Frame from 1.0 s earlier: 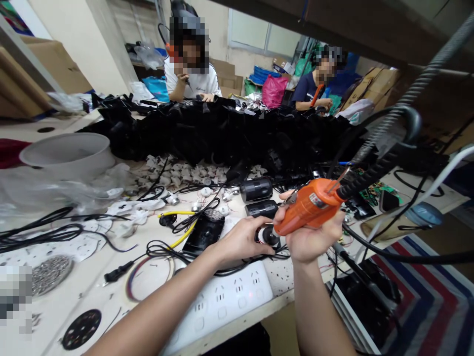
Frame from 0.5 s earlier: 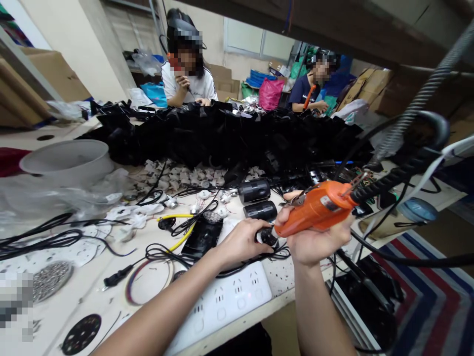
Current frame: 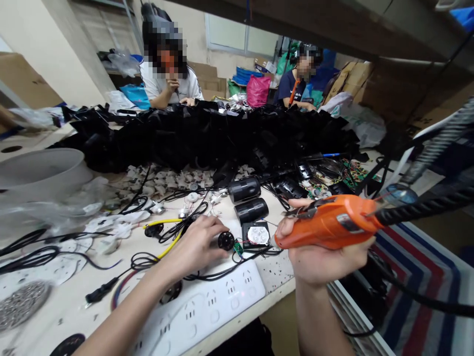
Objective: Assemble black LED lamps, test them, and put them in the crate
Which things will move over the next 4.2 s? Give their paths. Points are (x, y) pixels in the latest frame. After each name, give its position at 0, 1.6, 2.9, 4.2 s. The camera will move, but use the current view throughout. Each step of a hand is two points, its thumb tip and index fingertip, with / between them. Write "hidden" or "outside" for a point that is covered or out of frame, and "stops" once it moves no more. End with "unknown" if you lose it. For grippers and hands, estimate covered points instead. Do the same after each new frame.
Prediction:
orange electric screwdriver: (330, 222) hidden (321, 246) (279, 222)
glossy black perforated disc: (226, 240) (105, 349) (136, 347) hidden
round white LED module: (258, 235) (258, 235) (258, 235) (227, 238)
left hand: (229, 252)/(230, 231) outside/(130, 316) (271, 267)/(266, 269) (231, 246)/(226, 228)

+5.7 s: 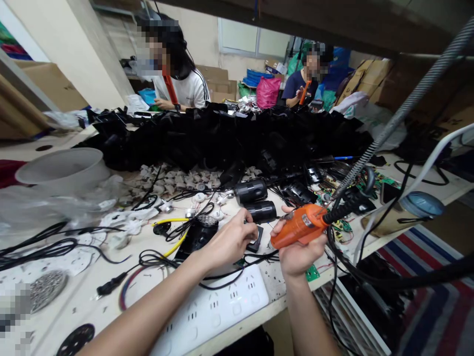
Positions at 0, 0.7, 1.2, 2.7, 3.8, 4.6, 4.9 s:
orange electric screwdriver: (300, 226) (302, 226) (302, 224) (295, 215) (276, 207) (265, 206) (262, 206)
left hand: (245, 239)/(257, 242) (240, 239)/(241, 240) (240, 237)/(244, 241) (252, 247)/(259, 231) (256, 241)/(256, 229) (253, 241)/(248, 221) (252, 240)/(249, 223)
right hand: (327, 231)/(285, 210) (329, 229)/(288, 208) (328, 230)/(286, 209) (322, 216)/(279, 202) (299, 203)/(259, 198) (288, 205)/(248, 197) (287, 206)/(247, 201)

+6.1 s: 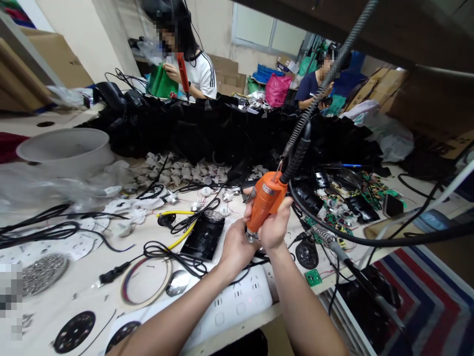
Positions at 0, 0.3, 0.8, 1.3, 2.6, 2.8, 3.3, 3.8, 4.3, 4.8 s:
orange electric screwdriver: (266, 201) (263, 198) (287, 199) (300, 208) (296, 208) (296, 207) (305, 219) (305, 221) (299, 223) (297, 222)
round white LED module: (250, 234) (251, 235) (254, 235) (254, 235) (254, 235) (254, 235) (258, 237) (245, 220) (241, 231) (243, 232)
left hand: (256, 240)/(254, 227) (257, 240)/(252, 228) (259, 241)/(254, 224) (258, 244)/(253, 225) (258, 244)/(253, 226) (259, 244)/(253, 225) (259, 242)/(263, 234) (249, 226)/(249, 213) (237, 238)/(239, 219) (239, 238)/(241, 219)
right hand: (289, 198)/(246, 200) (291, 192)/(244, 197) (322, 196)/(259, 194) (338, 207)/(274, 200) (334, 207)/(277, 203) (331, 204)/(276, 202) (345, 221)/(282, 210) (345, 227)/(283, 210) (333, 230)/(278, 209) (333, 229)/(278, 207)

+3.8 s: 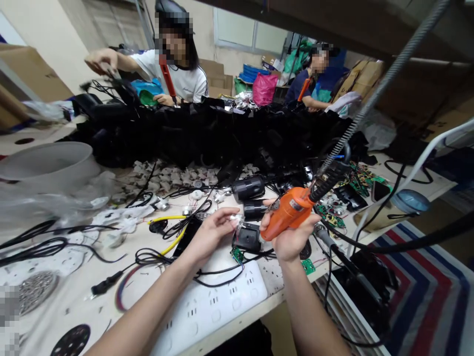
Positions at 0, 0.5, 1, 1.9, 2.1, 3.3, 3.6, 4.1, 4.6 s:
orange electric screwdriver: (287, 213) (283, 215) (281, 215) (288, 206) (282, 208) (300, 246) (324, 259) (353, 297) (350, 294)
round white LED module: (236, 219) (233, 230) (235, 231) (239, 232) (241, 236) (251, 236) stops
left hand: (240, 224)/(239, 212) (229, 237)/(230, 218) (231, 237)/(232, 218) (228, 244)/(238, 222) (241, 233)/(243, 225) (246, 229)/(243, 225) (262, 279)/(264, 276) (252, 283)/(251, 289) (251, 290)/(250, 293)
right hand: (322, 214)/(268, 204) (312, 218)/(264, 204) (312, 218)/(264, 203) (314, 205)/(276, 198) (308, 206)/(270, 200) (334, 249)/(280, 232) (381, 277)/(292, 240) (459, 342)/(292, 261) (454, 339)/(292, 265)

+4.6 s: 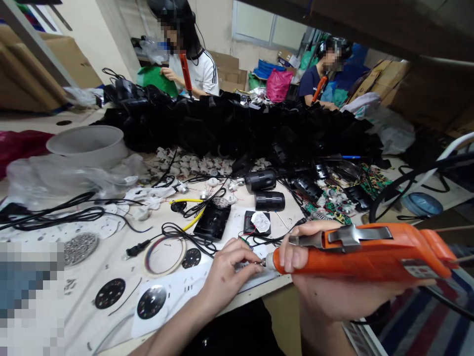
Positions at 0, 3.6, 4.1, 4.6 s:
orange electric screwdriver: (359, 253) hidden (329, 247) (340, 224)
glossy black perforated disc: (151, 302) (127, 294) (198, 246) (238, 221)
left hand: (263, 264)/(261, 267) (144, 299)/(149, 272) (191, 238)/(215, 245) (229, 215)/(249, 225)

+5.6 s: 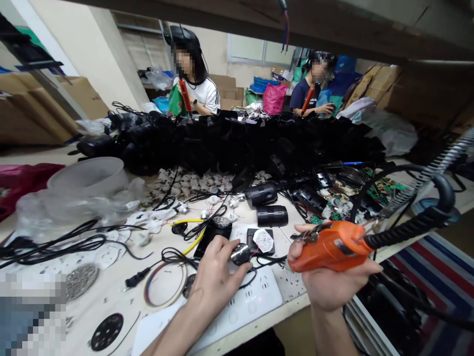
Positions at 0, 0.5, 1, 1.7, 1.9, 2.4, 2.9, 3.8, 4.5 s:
orange electric screwdriver: (330, 247) (322, 248) (322, 250) (339, 229) (333, 223) (330, 221) (313, 215) (293, 207) (288, 208)
glossy black perforated disc: (241, 254) (241, 256) (242, 255) (264, 241) (264, 241) (265, 239) (265, 238) (262, 238) (261, 240)
left hand: (251, 262)/(245, 243) (252, 263)/(245, 246) (252, 262)/(247, 244) (269, 249)/(269, 229) (269, 250)/(270, 232) (270, 249)/(270, 232) (269, 248)/(268, 236) (266, 254)/(265, 232) (268, 252)/(267, 233)
right hand: (384, 265)/(314, 233) (367, 257)/(303, 232) (370, 257)/(298, 234) (400, 243)/(318, 211) (385, 237)/(306, 207) (388, 237)/(299, 205) (357, 220)/(300, 201) (332, 204)/(278, 196) (326, 207)/(272, 202)

